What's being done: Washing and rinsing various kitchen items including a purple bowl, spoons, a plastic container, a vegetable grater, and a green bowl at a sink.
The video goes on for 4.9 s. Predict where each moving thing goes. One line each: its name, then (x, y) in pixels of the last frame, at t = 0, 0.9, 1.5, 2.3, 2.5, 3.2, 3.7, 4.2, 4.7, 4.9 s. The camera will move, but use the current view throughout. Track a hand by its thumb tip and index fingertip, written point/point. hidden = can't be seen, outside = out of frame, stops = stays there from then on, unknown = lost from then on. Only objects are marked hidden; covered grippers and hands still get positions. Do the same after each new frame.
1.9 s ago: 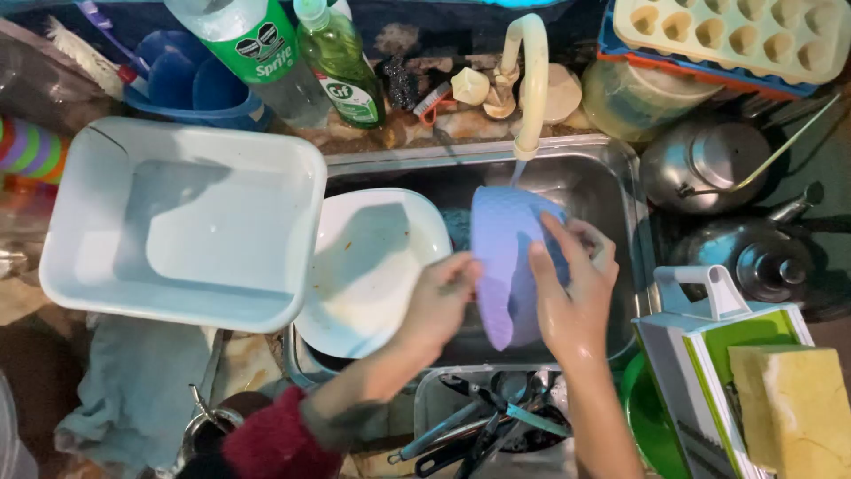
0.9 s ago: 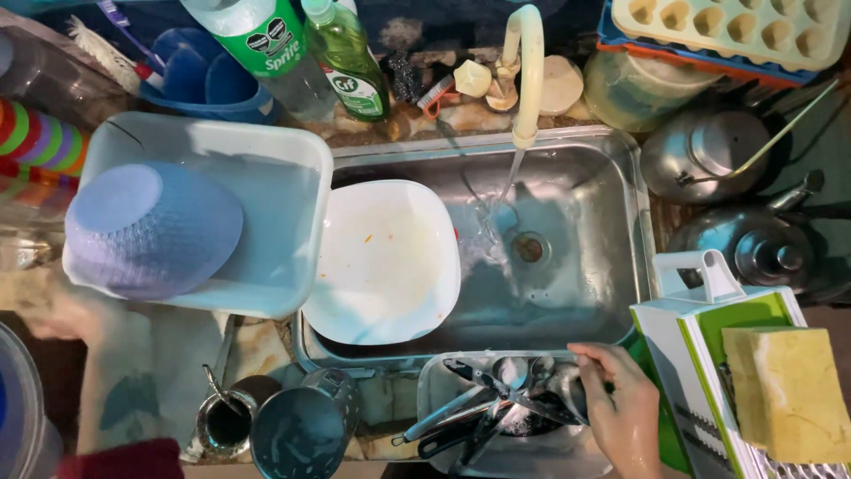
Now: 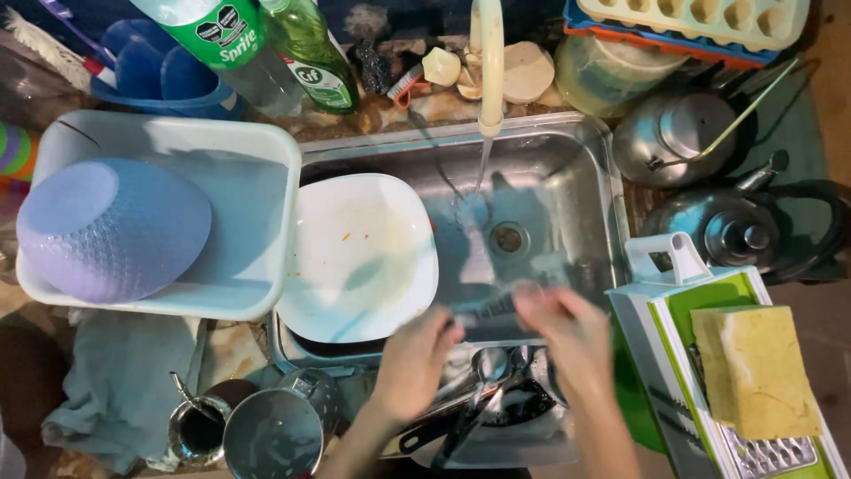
black-handled knife: (489, 309) (505, 145) (482, 171) (520, 142) (517, 145) (453, 175) (64, 66) (97, 92) stops
left hand: (459, 331)/(449, 327) (489, 157)/(494, 184) (458, 199)/(459, 214) (470, 179)/(471, 199) (442, 181)/(454, 181) (385, 187)/(396, 189) (272, 233)/(276, 228) (430, 360)/(407, 332) (480, 413)/(471, 395) (476, 413)/(469, 402)
right hand: (521, 306)/(526, 310) (498, 138)/(490, 152) (471, 169)/(473, 169) (525, 129)/(516, 141) (523, 138)/(525, 155) (471, 163)/(489, 173) (501, 253)/(499, 245) (539, 347)/(535, 344) (539, 357)/(538, 348) (539, 369)/(543, 362)

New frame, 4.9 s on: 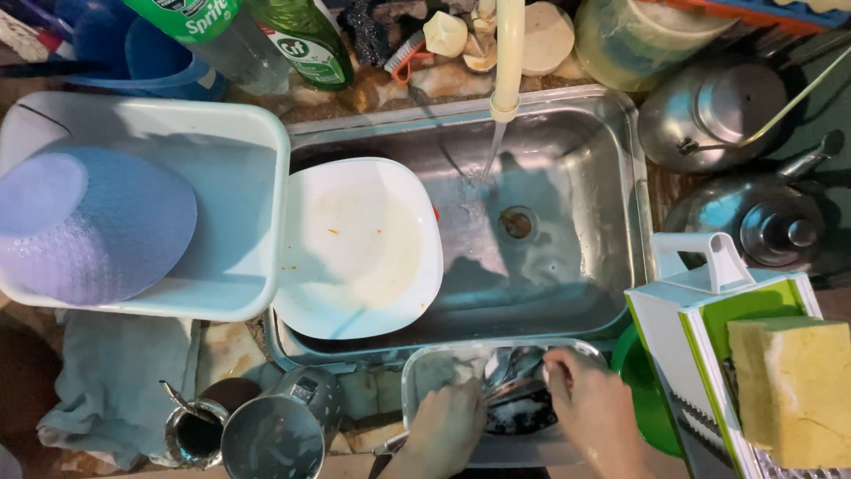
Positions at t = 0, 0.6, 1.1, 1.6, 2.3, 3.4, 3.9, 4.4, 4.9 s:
bunch of spoons: (492, 383) (496, 381) (497, 377) (475, 210) (483, 178) (458, 179) (463, 178) (472, 177) (488, 129)
left hand: (481, 407)/(473, 395) (477, 398)/(473, 384) (477, 394)/(471, 384) (480, 233)/(492, 235) (494, 164)/(509, 165) (473, 171)/(491, 186) (479, 168)/(492, 176) (481, 170)/(495, 176) (485, 103)/(486, 93)
right hand: (547, 363)/(551, 355) (540, 406)/(535, 391) (531, 391)/(533, 371) (535, 197)/(515, 170) (472, 123)/(472, 112) (463, 165)/(462, 160) (459, 122)/(460, 129) (455, 117)/(442, 120) (487, 90)/(478, 68)

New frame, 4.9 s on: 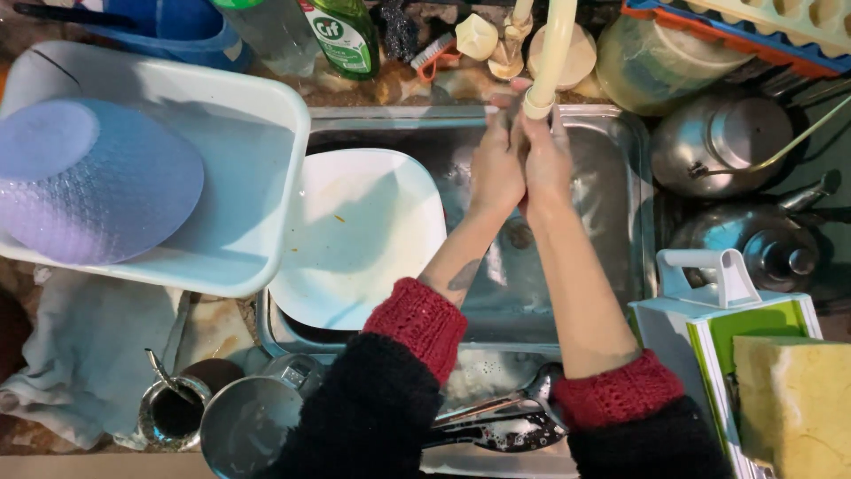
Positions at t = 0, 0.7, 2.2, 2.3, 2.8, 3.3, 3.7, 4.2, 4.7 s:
bunch of spoons: (519, 144) (515, 175) (499, 118) (483, 114) (501, 189) (494, 180) (492, 169) (491, 184) (503, 146)
left hand: (517, 119)/(517, 110) (512, 191)/(507, 199) (508, 118)/(524, 119) (495, 111)/(512, 117) (511, 182)/(520, 177) (507, 170)/(522, 174) (507, 171)/(510, 170) (497, 142)/(511, 172) (507, 123)/(530, 143)
right hand: (525, 106)/(518, 84) (534, 91)/(529, 85) (538, 150)/(519, 138) (531, 153)/(510, 161) (474, 146)/(480, 125) (499, 137)/(492, 116) (507, 135)/(497, 126) (487, 119)/(482, 129) (524, 125)/(520, 110)

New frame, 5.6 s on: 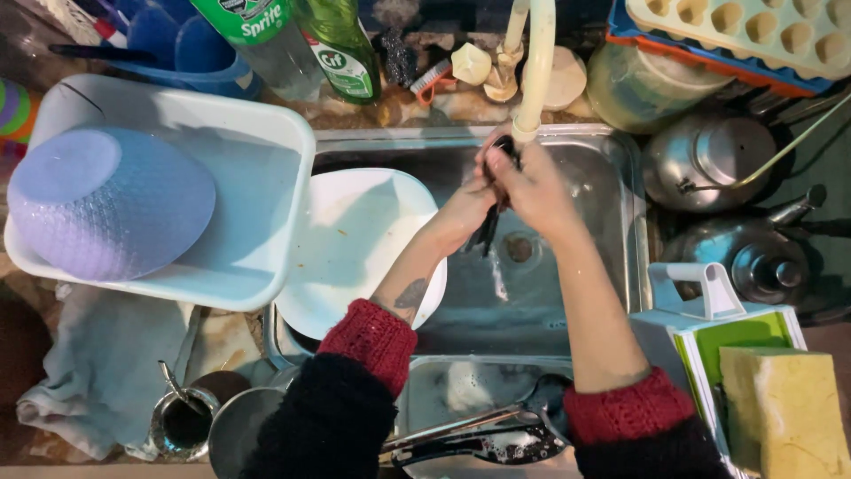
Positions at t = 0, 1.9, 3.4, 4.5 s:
black ladle with copper handle: (519, 408) (501, 418) (445, 205) (563, 143)
right hand: (496, 145)/(495, 142) (513, 415)/(502, 403) (473, 154)/(464, 172) (632, 85)/(617, 103)

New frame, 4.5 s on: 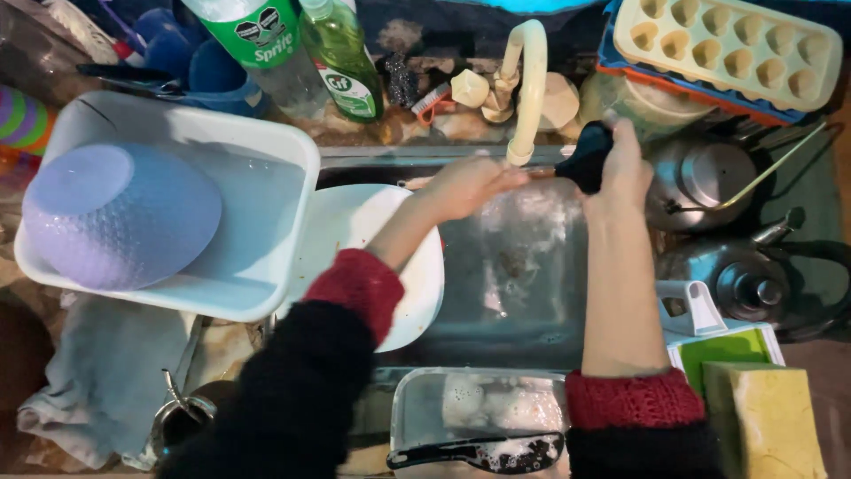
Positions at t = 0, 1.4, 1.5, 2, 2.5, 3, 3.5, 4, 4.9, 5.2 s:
black ladle with copper handle: (548, 172) (432, 214) (435, 223) (436, 232) (443, 228) (439, 220) (436, 227) (437, 228) (434, 220) (437, 212)
left hand: (522, 179)/(508, 187) (354, 221)/(363, 206) (351, 236)/(369, 216) (391, 250)/(366, 251) (404, 236)/(377, 236) (394, 238)/(370, 253) (399, 252)/(379, 266) (403, 256)/(379, 265) (399, 270)/(377, 284) (395, 256)/(375, 271)
right hand: (612, 117)/(599, 133) (480, 219)/(484, 193) (464, 228)/(480, 206) (457, 233)/(479, 209) (465, 230)/(468, 216) (484, 198)/(494, 195) (491, 207)/(482, 191) (495, 207)/(484, 193) (471, 193)/(483, 185) (501, 181)/(495, 197)

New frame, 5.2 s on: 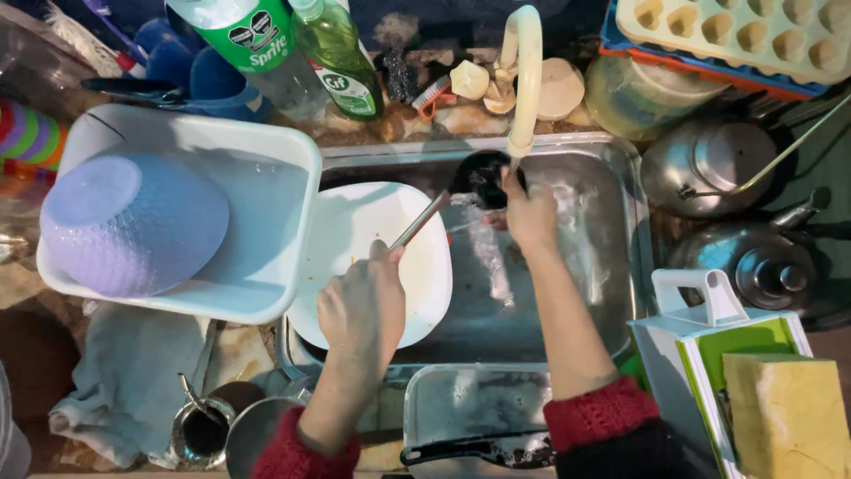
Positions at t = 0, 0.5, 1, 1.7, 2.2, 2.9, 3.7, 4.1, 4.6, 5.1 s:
black ladle with copper handle: (440, 201) (565, 143) (554, 152) (435, 218) (453, 239) (488, 218) (519, 174) (434, 188) (424, 196) (473, 160)
left hand: (397, 247)/(377, 262) (508, 174)/(506, 190) (513, 184)/(503, 187) (373, 247)/(347, 272) (367, 250)/(340, 279) (402, 241)/(388, 275) (415, 190)/(407, 181) (313, 168)/(309, 145) (300, 189)/(297, 169) (369, 176)/(368, 171)
right hand: (507, 166)/(502, 183) (611, 132)/(614, 124) (597, 148)/(595, 147) (486, 201)/(513, 194) (500, 175)/(484, 168) (523, 133)/(520, 141) (587, 84)/(581, 101) (527, 152)/(508, 129) (526, 168)/(502, 138) (536, 124)/(516, 141)

